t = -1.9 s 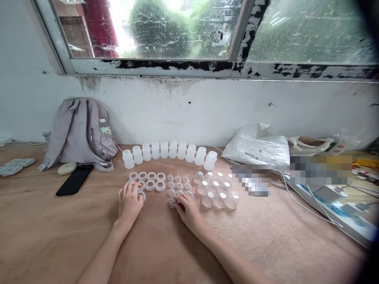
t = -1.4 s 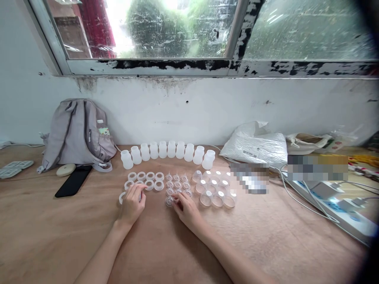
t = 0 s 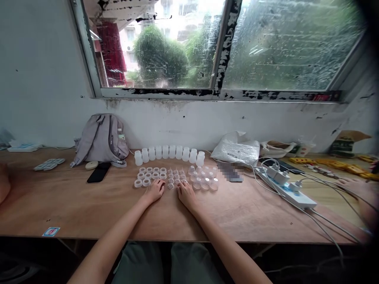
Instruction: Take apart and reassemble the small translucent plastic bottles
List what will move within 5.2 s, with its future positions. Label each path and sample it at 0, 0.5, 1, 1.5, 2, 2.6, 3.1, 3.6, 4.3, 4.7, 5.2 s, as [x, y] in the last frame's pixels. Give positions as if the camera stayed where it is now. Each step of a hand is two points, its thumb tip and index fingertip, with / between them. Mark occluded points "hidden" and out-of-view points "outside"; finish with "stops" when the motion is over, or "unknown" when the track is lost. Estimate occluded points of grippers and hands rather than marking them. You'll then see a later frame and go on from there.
white screw collar ring: [163, 176] [163, 176] [165, 178] [170, 185] [171, 188] [171, 189] [174, 186] [174, 185] [174, 187] [168, 182] [167, 183]
left hand: [163, 186]/[166, 184] [164, 179]/[166, 174] [166, 178]/[167, 178] [171, 186]/[174, 179] [174, 190]/[174, 182] [171, 181]/[172, 184] [168, 176]/[171, 179] [172, 185]/[173, 183] [171, 186]/[173, 185] [167, 176]/[169, 177] [169, 177]/[169, 182]
right hand: [180, 187]/[178, 188] [179, 180]/[179, 175] [174, 185]/[173, 184] [175, 189]/[174, 188] [178, 185]/[174, 182] [179, 187]/[174, 182] [176, 184]/[176, 183] [176, 184]/[177, 183] [176, 185]/[177, 184] [174, 180]/[171, 179] [172, 183]/[173, 187]

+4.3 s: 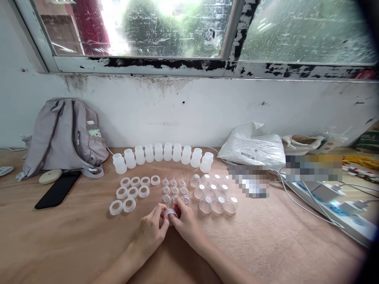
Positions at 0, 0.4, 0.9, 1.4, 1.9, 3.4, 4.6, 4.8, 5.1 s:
translucent bottle body: [120, 164] [120, 164] [120, 164] [120, 164] [120, 164] [157, 198] [153, 210] stops
white screw collar ring: [170, 214] [160, 206] [158, 208] [160, 207] [161, 207] [180, 190] [172, 206] stops
clear silicone nipple: [171, 212] [162, 206] [163, 211] [164, 209] [166, 208] [185, 193] [178, 205] stops
left hand: [165, 217]/[168, 214] [158, 202]/[162, 199] [161, 203]/[161, 212] [163, 206]/[165, 205] [164, 206]/[163, 201] [159, 204]/[157, 193] [155, 206]/[154, 203] stops
right hand: [173, 214]/[175, 214] [170, 208]/[165, 206] [166, 214]/[168, 221] [168, 210]/[168, 216] [169, 207]/[170, 214] [188, 195]/[188, 199] [182, 198]/[190, 213] [181, 198]/[188, 214] [179, 198]/[186, 213]

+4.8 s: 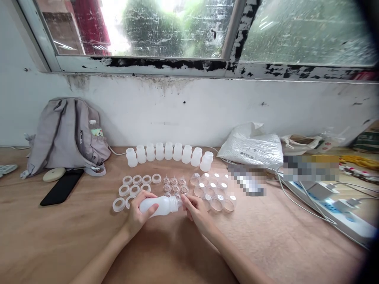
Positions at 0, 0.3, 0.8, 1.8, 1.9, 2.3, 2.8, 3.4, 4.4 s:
translucent bottle body: [155, 207] [156, 208] [162, 209] [162, 211] [163, 210] [160, 208] [156, 206] [153, 208] [171, 222]
white screw collar ring: [173, 204] [174, 206] [177, 204] [178, 207] [178, 204] [174, 201] [169, 197] [168, 203] [187, 215]
clear silicone nipple: [179, 204] [180, 204] [184, 202] [185, 204] [186, 202] [180, 199] [175, 194] [175, 201] [192, 212]
clear dome cap: [205, 204] [205, 204] [205, 204] [205, 204] [205, 204] [205, 204] [191, 184] [177, 201] [192, 213]
left hand: [157, 204]/[157, 201] [157, 204]/[158, 202] [169, 218]/[165, 205] [167, 219]/[166, 205] [166, 215]/[165, 204] [164, 210]/[163, 201] [153, 197]/[155, 197] [153, 199]/[154, 202] [163, 213]/[168, 217]
right hand: [182, 196]/[189, 211] [180, 196]/[187, 210] [176, 206]/[177, 200] [177, 205]/[175, 197] [187, 196]/[183, 190] [206, 194]/[205, 192] [199, 187]/[197, 180] [184, 200]/[181, 196] [191, 199]/[187, 210]

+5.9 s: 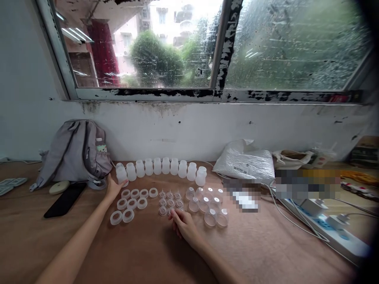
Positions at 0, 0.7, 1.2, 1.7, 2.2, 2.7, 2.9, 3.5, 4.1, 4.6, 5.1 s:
translucent bottle body: [131, 172] [131, 172] [131, 172] [131, 172] [131, 172] [131, 172] [131, 172] [131, 172] [131, 172] [131, 172] [138, 184]
white screw collar ring: [142, 203] [151, 208] [153, 221] [160, 228] [163, 229] [164, 225] [164, 222] [166, 226] [156, 220] [156, 218] [163, 212]
clear silicone nipple: [181, 211] [179, 211] [174, 211] [169, 219] [166, 227] [166, 224] [166, 222] [167, 225] [161, 221] [162, 220] [168, 212]
left hand: [126, 178]/[115, 172] [150, 214]/[152, 213] [153, 228]/[156, 213] [160, 234]/[165, 220] [162, 229]/[168, 226] [159, 218]/[162, 217] [162, 225]/[165, 220] [164, 232]/[167, 225] [154, 213]/[161, 215] [159, 218]/[160, 216] unknown
right hand: [172, 210]/[170, 220] [176, 210]/[173, 206] [174, 212]/[173, 208] [176, 223]/[170, 209] [174, 224]/[168, 211] [166, 223]/[165, 222] [168, 225]/[170, 224] [168, 226]/[170, 225] [165, 220]/[163, 222] [166, 218]/[166, 225] [170, 212]/[170, 218]

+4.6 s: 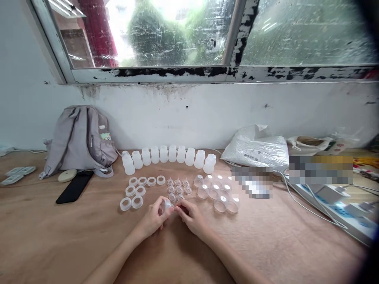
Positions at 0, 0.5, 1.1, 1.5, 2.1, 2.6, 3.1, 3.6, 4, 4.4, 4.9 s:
translucent bottle body: [137, 160] [145, 172] [158, 192] [162, 200] [162, 205] [162, 206] [162, 207] [166, 220] [167, 215] [166, 222] [168, 222]
white screw collar ring: [166, 206] [173, 200] [175, 197] [175, 197] [178, 200] [176, 203] [176, 205] stops
clear silicone nipple: [172, 207] [178, 200] [180, 198] [180, 198] [183, 199] [182, 200] [182, 203] [183, 200] [183, 204] [181, 199] [183, 201]
right hand: [177, 206]/[177, 212] [181, 200]/[181, 206] [183, 197]/[182, 201] [183, 198]/[183, 201] [187, 198]/[187, 201] [185, 199]/[185, 204] [185, 199]/[189, 209] [183, 205]/[180, 195] [179, 206]/[176, 201] [183, 205]/[175, 195] [182, 207]/[175, 198]

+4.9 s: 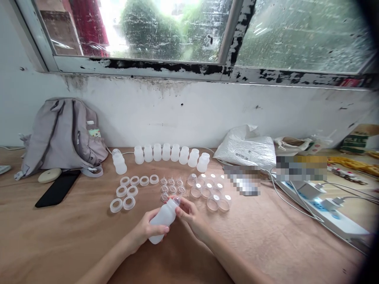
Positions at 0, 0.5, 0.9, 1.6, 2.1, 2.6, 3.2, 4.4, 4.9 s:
translucent bottle body: [162, 223] [155, 205] [156, 208] [157, 210] [164, 223] [166, 223] [170, 209] [158, 213] [134, 158]
white screw collar ring: [172, 206] [165, 195] [168, 201] [170, 203] [178, 214] [179, 213] [176, 199] [157, 198] [133, 148]
clear silicone nipple: [177, 201] [171, 191] [174, 198] [176, 200] [183, 211] [184, 211] [178, 195] [157, 192] [133, 143]
clear dome cap: [196, 191] [197, 191] [189, 189] [177, 200] [184, 212] [184, 211] [177, 195] [156, 189] [133, 142]
left hand: [170, 228]/[173, 216] [160, 211]/[158, 194] [156, 214]/[157, 198] [158, 217]/[159, 200] [164, 229]/[166, 212] [167, 230]/[168, 213] [167, 223]/[168, 203] [161, 197]/[163, 188] [138, 144]/[135, 139]
right hand: [176, 208]/[169, 199] [197, 190]/[194, 181] [191, 189]/[192, 185] [181, 197]/[181, 198] [184, 203]/[181, 211] [185, 202]/[182, 210] [164, 218]/[167, 206] [163, 222]/[161, 209] [165, 222]/[161, 211]

